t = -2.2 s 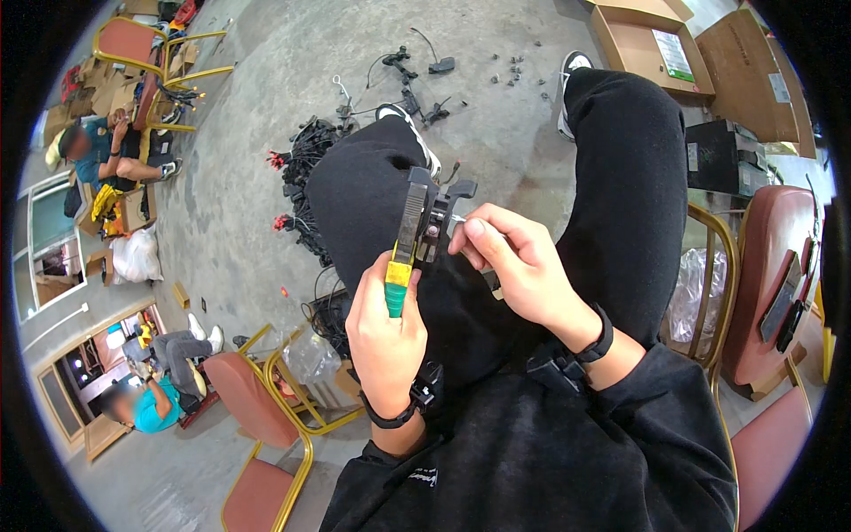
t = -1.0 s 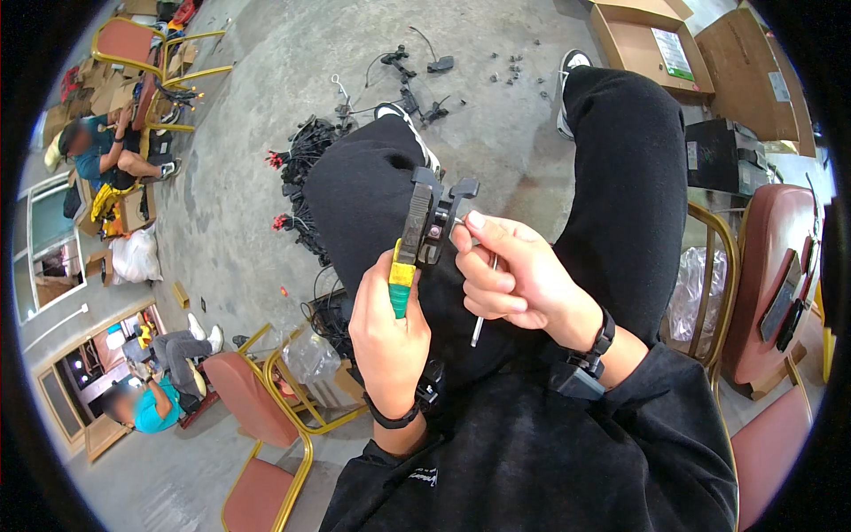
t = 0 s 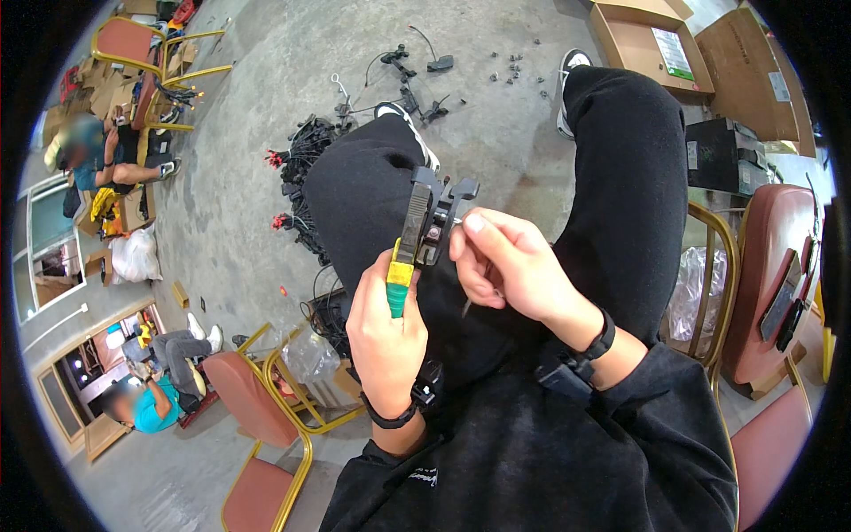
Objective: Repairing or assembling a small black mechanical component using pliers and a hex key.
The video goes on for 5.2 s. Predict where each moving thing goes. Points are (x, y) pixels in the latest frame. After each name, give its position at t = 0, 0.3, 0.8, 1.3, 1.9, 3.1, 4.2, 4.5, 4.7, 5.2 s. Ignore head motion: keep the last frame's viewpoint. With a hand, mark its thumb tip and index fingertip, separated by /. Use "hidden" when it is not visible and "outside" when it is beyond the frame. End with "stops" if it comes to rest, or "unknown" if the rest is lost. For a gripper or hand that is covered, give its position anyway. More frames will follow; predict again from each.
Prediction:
silver L-shaped hex key: (479, 269) (485, 240) (497, 280) (478, 247) (480, 242) (482, 245) (469, 247) (465, 247) (485, 251) (493, 284)
right hand: (471, 220)/(463, 253) (467, 226)/(462, 239) (481, 208)/(471, 249) (469, 223)/(459, 246) (464, 227)/(464, 229) (463, 228)/(467, 233) (467, 231)/(455, 259) (466, 232)/(460, 258) (459, 242)/(467, 238) (473, 222)/(463, 264)

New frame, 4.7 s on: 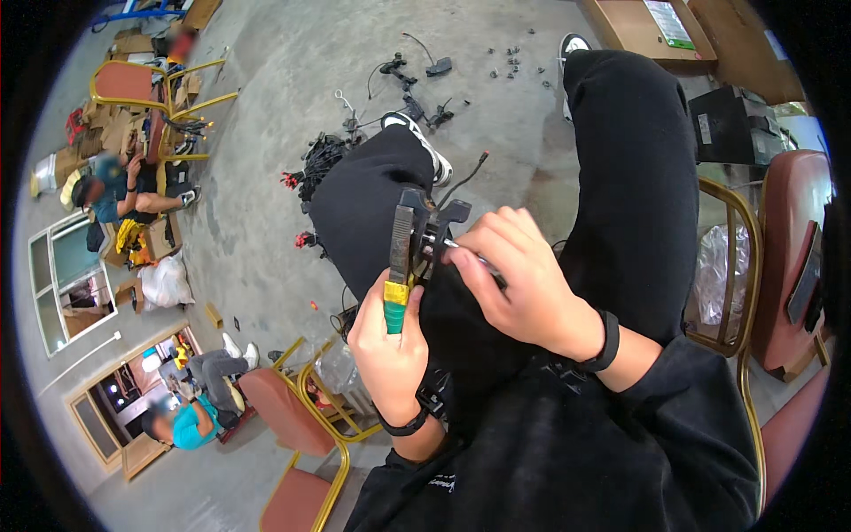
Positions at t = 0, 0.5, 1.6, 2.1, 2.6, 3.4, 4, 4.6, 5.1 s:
pliers with green and yellow handles: (398, 281) (399, 283) (406, 280) (400, 282) (401, 281) (405, 274) (413, 273) stops
black plastic component with cable: (433, 238) (433, 240) (442, 236) (436, 238) (437, 236) (439, 234) (449, 231) stops
silver L-shaped hex key: (481, 262) (491, 295) (481, 283) (463, 258) (473, 262) (469, 248) (479, 251) (486, 253) (492, 251)
right hand: (454, 256)/(463, 250) (466, 235)/(459, 278) (463, 241)/(457, 280) (456, 249)/(450, 281) (452, 253)/(462, 248) (457, 247)/(459, 261) (462, 237)/(466, 256) (467, 252)/(465, 261) (468, 248)/(465, 259)

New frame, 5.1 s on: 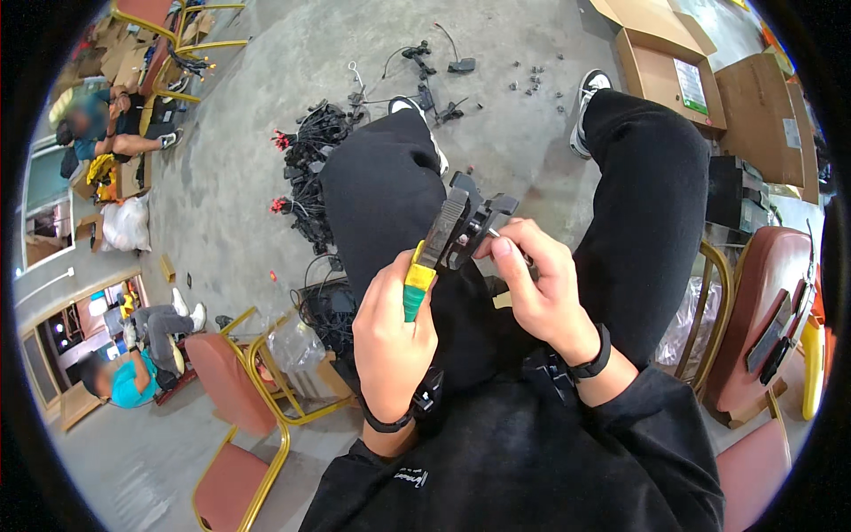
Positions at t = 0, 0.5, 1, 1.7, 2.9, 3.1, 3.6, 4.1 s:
silver L-shaped hex key: (517, 254) (495, 285) (503, 254) (495, 289) (502, 292) (497, 256) (504, 261) (509, 306)
right hand: (495, 246)/(487, 257) (503, 217)/(493, 262) (489, 240)/(481, 255) (490, 237)/(482, 267) (501, 228)/(489, 270) (492, 235)/(479, 272) (482, 244)/(485, 246) (503, 227)/(500, 264)

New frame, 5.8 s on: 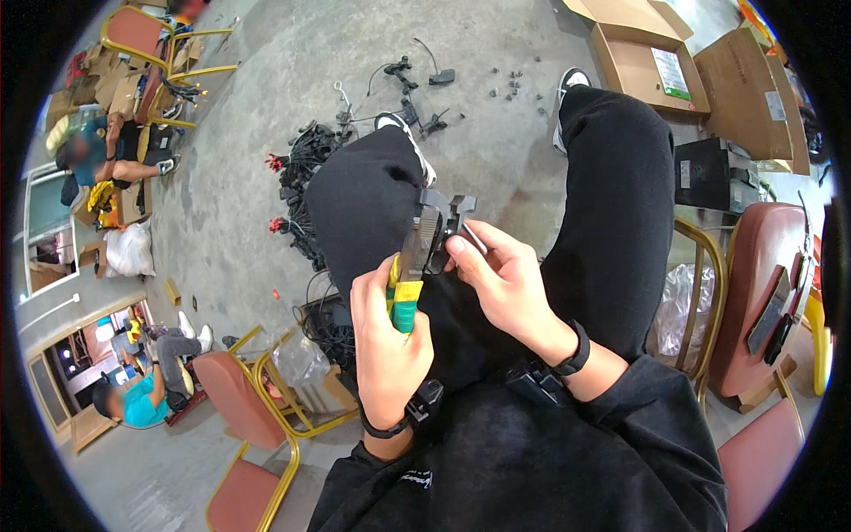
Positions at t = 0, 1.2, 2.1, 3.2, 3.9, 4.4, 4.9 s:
pliers with green and yellow handles: (410, 277) (458, 254) (442, 261) stops
black plastic component with cable: (445, 231) (523, 194) (503, 198) (491, 212) (486, 210) (478, 211) (478, 211)
silver L-shaped hex key: (476, 239) hidden (531, 189) (527, 218) (521, 221) (514, 226) (528, 211)
left hand: (411, 307)/(394, 261) (472, 248)/(462, 247) (473, 245)/(472, 231) (483, 238)/(469, 212) (478, 231)/(462, 218) (475, 228)/(458, 223) (464, 220)/(457, 209)
right hand: (444, 251)/(441, 234) (550, 186)/(525, 179) (529, 193)/(519, 214) (506, 219)/(504, 211) (500, 218)/(497, 212) (493, 225)/(491, 211) (486, 234)/(494, 205)

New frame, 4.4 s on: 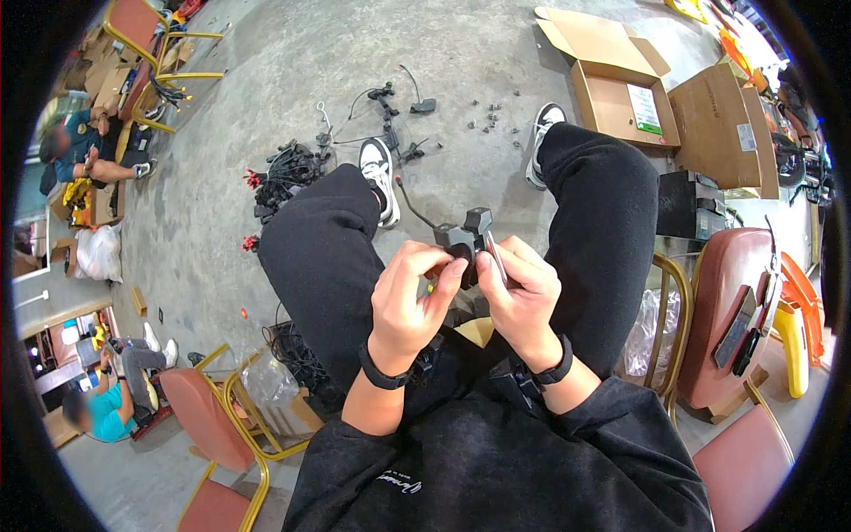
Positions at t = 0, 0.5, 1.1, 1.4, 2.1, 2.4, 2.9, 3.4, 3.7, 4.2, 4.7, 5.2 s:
black plastic component with cable: (465, 243) (465, 243) (425, 266) (427, 267) (416, 259) (434, 265) (475, 244) (651, 231) (641, 224) (629, 207) (624, 212) (587, 208)
silver L-shaped hex key: (497, 258) (511, 244) (466, 296) (469, 295) (457, 306) (476, 294) (519, 243) (602, 241) (595, 223) (585, 206) (585, 208) (608, 223)
small metal spring: (485, 129) (485, 129) (485, 129) (485, 129) (485, 129) (485, 129) (485, 129) (485, 129) (485, 129) (485, 129) (487, 131) (528, 173)
left hand: (462, 260)/(448, 255) (452, 252)/(445, 241) (406, 221)/(420, 227) (404, 222)/(416, 230) (391, 222)/(404, 227) (419, 225)/(431, 232) (464, 211)/(483, 215) (437, 174)/(435, 188) (462, 150)/(471, 148) (480, 130)/(475, 135) (490, 134)/(483, 132) (523, 179)/(520, 168)
right hand: (478, 256)/(476, 243) (471, 265)/(478, 238) (432, 296)/(442, 278) (441, 293)/(451, 289) (437, 311)/(439, 296) (444, 303)/(442, 267) (483, 268)/(496, 219) (647, 246)/(644, 211) (639, 231)/(638, 222) (614, 224)/(627, 201) (612, 230)/(622, 206) (563, 239)/(579, 208)

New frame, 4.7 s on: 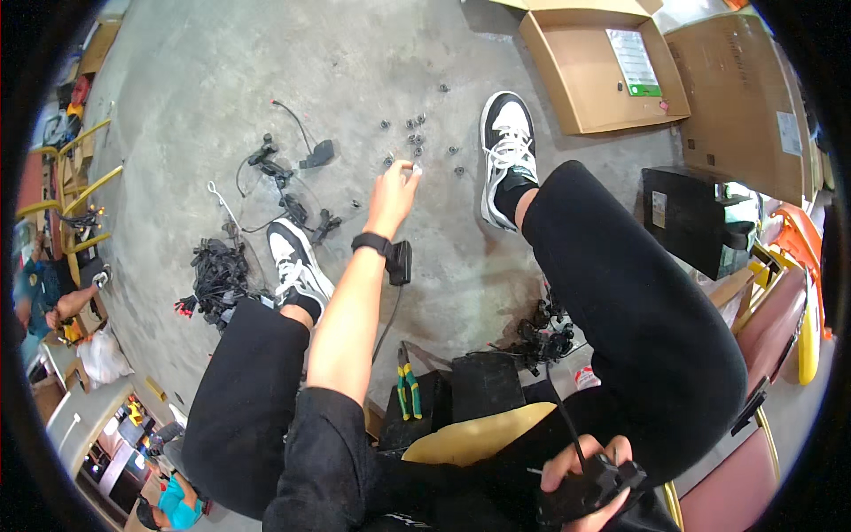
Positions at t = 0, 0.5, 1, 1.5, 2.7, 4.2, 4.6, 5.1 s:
black plastic component with cable: (589, 489) (526, 509) outside outside outside outside outside outside
silver L-shaped hex key: (536, 471) (554, 516) outside outside outside outside outside outside
small metal spring: (412, 166) (425, 522) outside outside hidden hidden hidden hidden
small black bolt: hidden hidden hidden hidden hidden hidden (354, 521) (336, 520)
left hand: (417, 172)/(407, 168) outside/(414, 514) outside outside outside outside/(343, 528) (323, 518)/(318, 511) (335, 523)/(329, 515)
right hand: outside/(596, 463) outside/(518, 500) outside outside outside outside outside outside

